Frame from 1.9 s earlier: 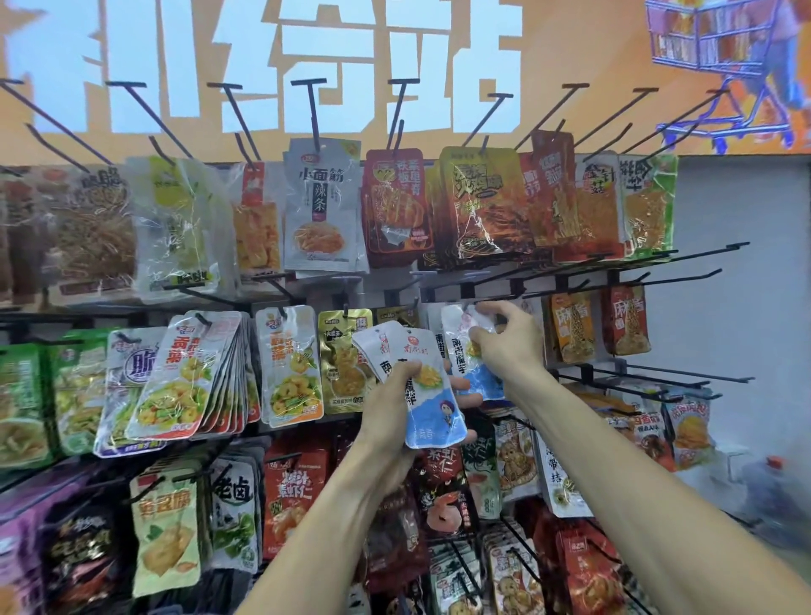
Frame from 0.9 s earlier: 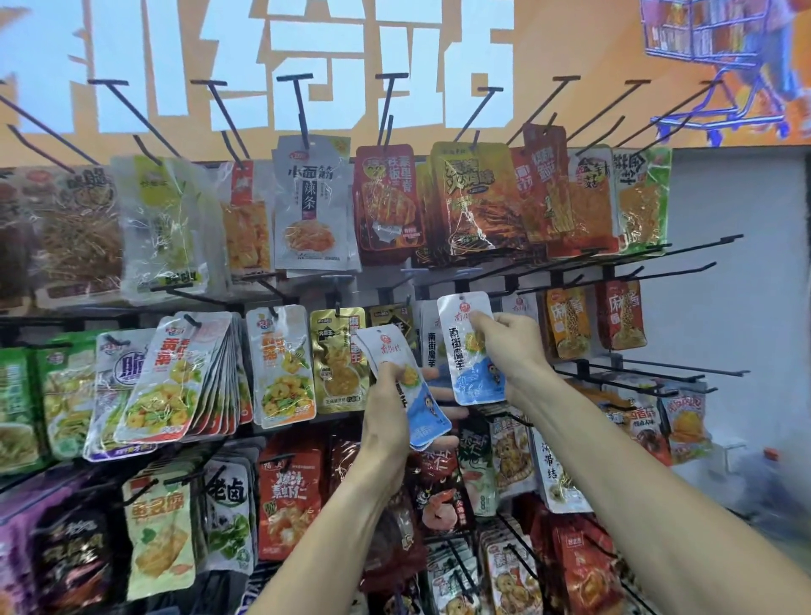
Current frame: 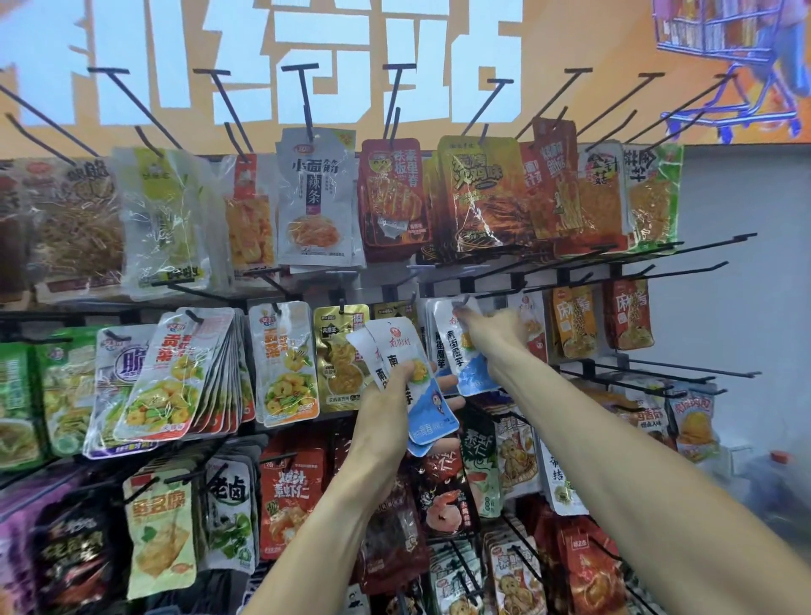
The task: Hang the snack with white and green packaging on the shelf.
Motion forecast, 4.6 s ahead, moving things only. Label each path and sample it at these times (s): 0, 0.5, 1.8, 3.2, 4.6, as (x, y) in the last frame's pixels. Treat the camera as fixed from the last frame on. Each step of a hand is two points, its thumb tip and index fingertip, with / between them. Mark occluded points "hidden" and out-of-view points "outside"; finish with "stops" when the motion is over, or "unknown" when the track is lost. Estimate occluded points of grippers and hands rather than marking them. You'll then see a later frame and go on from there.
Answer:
white and blue snack packet: (464, 345) (435, 323) hidden hidden hidden
white and blue snack packet: (413, 379) (461, 364) hidden hidden hidden
white and blue snack packet: (369, 358) (407, 380) (471, 352) (461, 353) hidden
left hand: (412, 361)/(428, 365) (446, 361)/(437, 369) (477, 327)/(439, 295) (474, 421)/(463, 381) outside
right hand: (456, 302)/(472, 323) (456, 319)/(456, 333) (471, 306)/(481, 300) (507, 427)/(517, 419) outside

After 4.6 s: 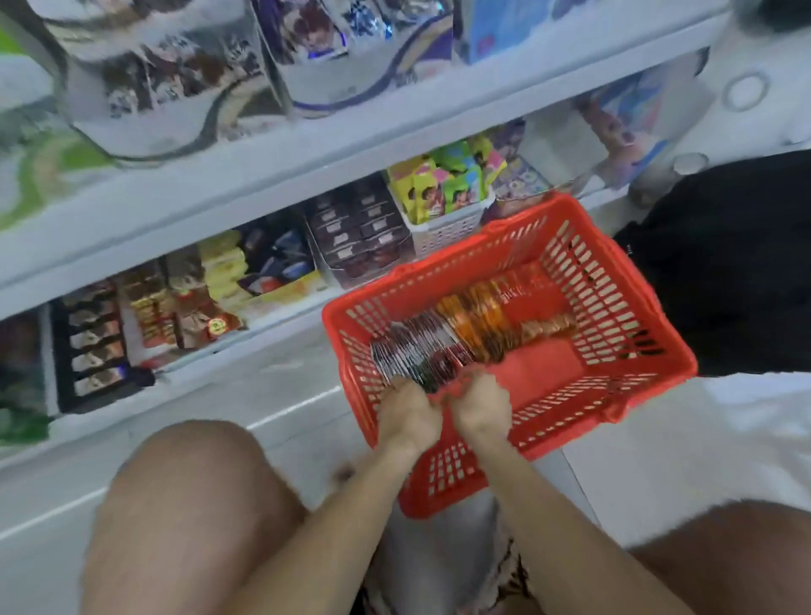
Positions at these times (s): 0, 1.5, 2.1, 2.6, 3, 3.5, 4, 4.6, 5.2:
stack of white and green snack packets: (403, 359) (401, 356) (404, 347) (409, 343) (412, 350) (410, 311) hidden hidden hidden
left hand: (437, 392)/(405, 389) (422, 373)/(383, 361) (442, 363)/(376, 361) (441, 362)/(378, 357) (434, 362)/(376, 358) (426, 305)/(431, 293) unknown
right hand: (449, 393)/(457, 376) (438, 362)/(457, 361) (443, 360)/(461, 358) (448, 360)/(462, 360) (442, 365)/(460, 363) (413, 271)/(390, 285) unknown

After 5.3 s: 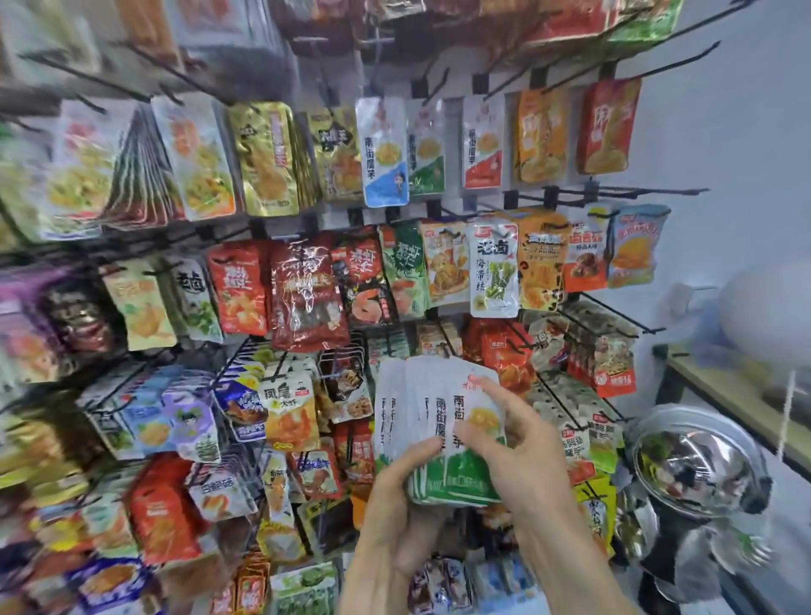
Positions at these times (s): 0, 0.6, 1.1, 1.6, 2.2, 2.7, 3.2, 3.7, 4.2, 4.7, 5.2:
stack of white and green snack packets: (440, 431) (373, 328) (361, 242) (360, 177) (358, 172) (356, 161) (364, 173) (366, 168) (366, 170) (366, 173) (355, 175)
white and green snack packet: hidden (407, 321) (389, 217) (437, 111) (436, 116) (421, 118) (380, 69) (380, 69) (380, 69) hidden hidden
white and green snack packet: hidden hidden hidden hidden hidden hidden (396, 158) (439, 117) (442, 116) (424, 124) (389, 84)
left hand: (462, 454)/(474, 447) (395, 346)/(409, 342) (398, 279)/(390, 279) (375, 193)/(385, 193) (371, 189)/(376, 183) (374, 180)/(381, 172) (391, 170)/(410, 171) (382, 171)/(396, 175) (384, 175)/(396, 177) (383, 181)/(400, 178) (382, 171)/(408, 171)
right hand: (447, 422)/(469, 373) (398, 337)/(428, 288) (394, 253)/(422, 195) (454, 90)/(457, 60) (466, 98)/(456, 60) (436, 121)/(447, 97) (404, 152)/(445, 132) (444, 98)/(457, 61) (449, 96)/(457, 48) (418, 124)/(433, 97) (395, 157)/(430, 135)

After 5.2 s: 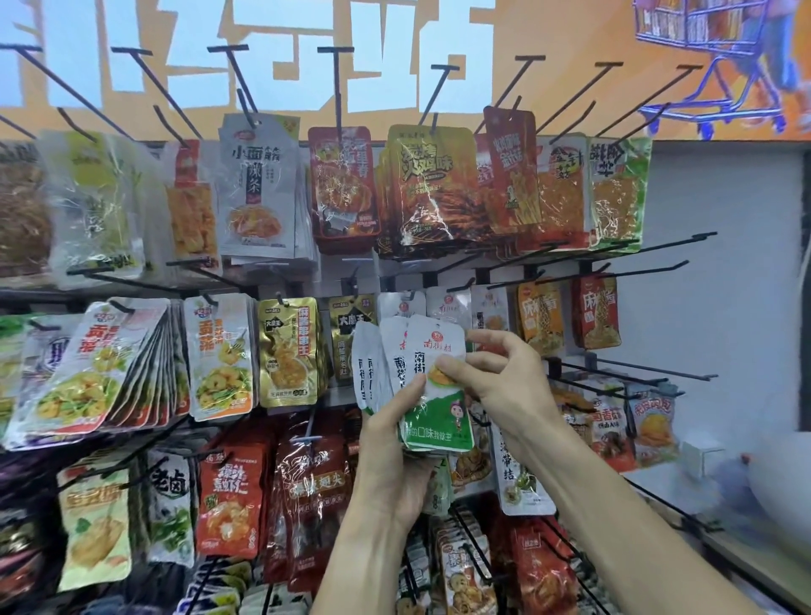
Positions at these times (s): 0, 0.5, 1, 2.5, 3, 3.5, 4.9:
white and green snack packet: (436, 383) (486, 331) (483, 328) (438, 305) hidden hidden hidden
white and green snack packet: hidden hidden hidden (483, 333) (482, 320) (478, 330) (440, 328)
left hand: (430, 379)/(452, 375) (427, 385)/(439, 382) (431, 384)/(442, 380) (422, 378)/(442, 375) (419, 380)/(436, 379) stops
right hand: (438, 361)/(466, 336) (486, 308)/(491, 278) (485, 301)/(485, 271) (490, 302)/(497, 277) (487, 289)/(485, 268) (486, 291)/(480, 271) (487, 297)/(483, 279)

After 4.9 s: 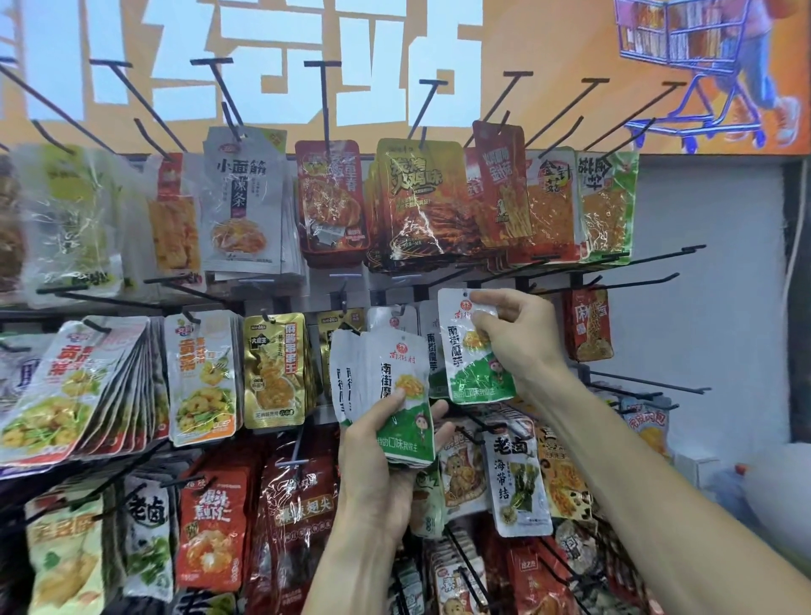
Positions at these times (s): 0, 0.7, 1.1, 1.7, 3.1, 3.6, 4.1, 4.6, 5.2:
white and green snack packet: (474, 346) (432, 328) (432, 328) (432, 328) hidden hidden hidden hidden hidden
white and green snack packet: hidden hidden (435, 398) (469, 347) (429, 343) hidden hidden hidden hidden
white and green snack packet: hidden hidden hidden hidden (474, 341) (459, 346) (446, 316) (446, 316) hidden
white and green snack packet: hidden hidden hidden hidden hidden hidden (436, 393) (479, 351) (474, 348)
left hand: (411, 397)/(424, 393) (419, 395)/(433, 390) (420, 392)/(446, 386) (406, 388)/(426, 383) (380, 394)/(408, 382) (384, 390)/(407, 382) (423, 388)/(437, 375) (392, 387)/(428, 386) (405, 383)/(415, 382)
right hand: (478, 312)/(474, 293) (429, 335)/(458, 329) (428, 370)/(463, 346) (458, 317)/(475, 287) (467, 313)/(481, 285) (457, 322)/(469, 292) (426, 367)/(469, 343) (465, 318)/(488, 284) (459, 321)/(482, 286)

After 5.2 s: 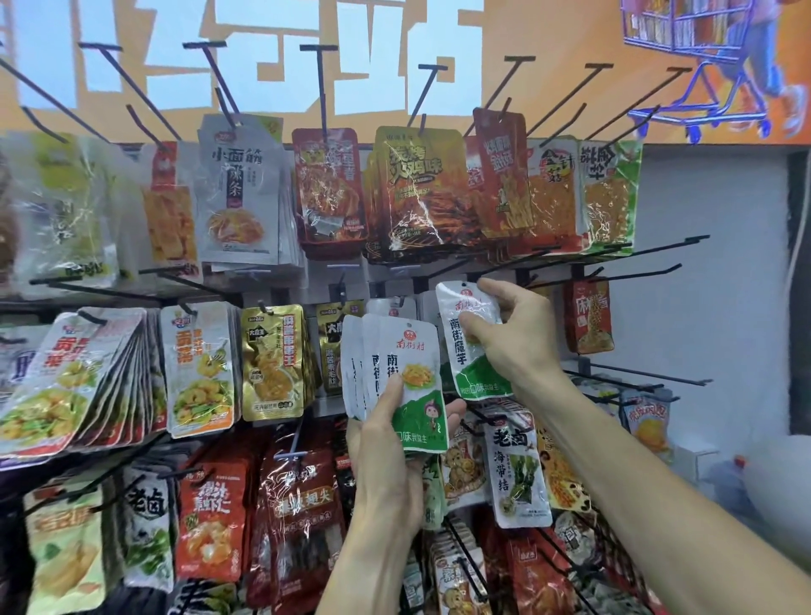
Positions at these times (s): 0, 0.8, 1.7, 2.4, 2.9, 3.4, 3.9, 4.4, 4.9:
stack of white and green snack packets: (402, 382) (404, 367) (389, 381) (397, 368) (385, 384) (391, 378) (388, 362) (380, 371) (383, 367)
white and green snack packet: (474, 340) (451, 303) hidden hidden hidden hidden hidden hidden hidden
white and green snack packet: hidden (449, 380) (471, 340) (444, 302) (444, 302) hidden hidden hidden hidden
white and green snack packet: hidden hidden hidden (448, 387) (474, 346) (469, 339) (439, 339) stops
white and green snack packet: hidden hidden hidden hidden hidden hidden (424, 369) (470, 332) (475, 342)
left hand: (404, 375)/(415, 374) (432, 368)/(420, 361) (388, 379)/(415, 374) (437, 377)/(411, 362) (372, 386)/(412, 383) (380, 378)/(421, 376) (412, 364)/(409, 351) (381, 363)/(386, 358) (381, 359)/(369, 358)
right hand: (459, 313)/(483, 277) (447, 348)/(481, 331) (474, 305)/(484, 280) (437, 339)/(457, 333) (460, 298)/(485, 284) (465, 287)/(476, 271) (457, 296)/(480, 296) (459, 293)/(475, 279) (459, 301)/(472, 281)

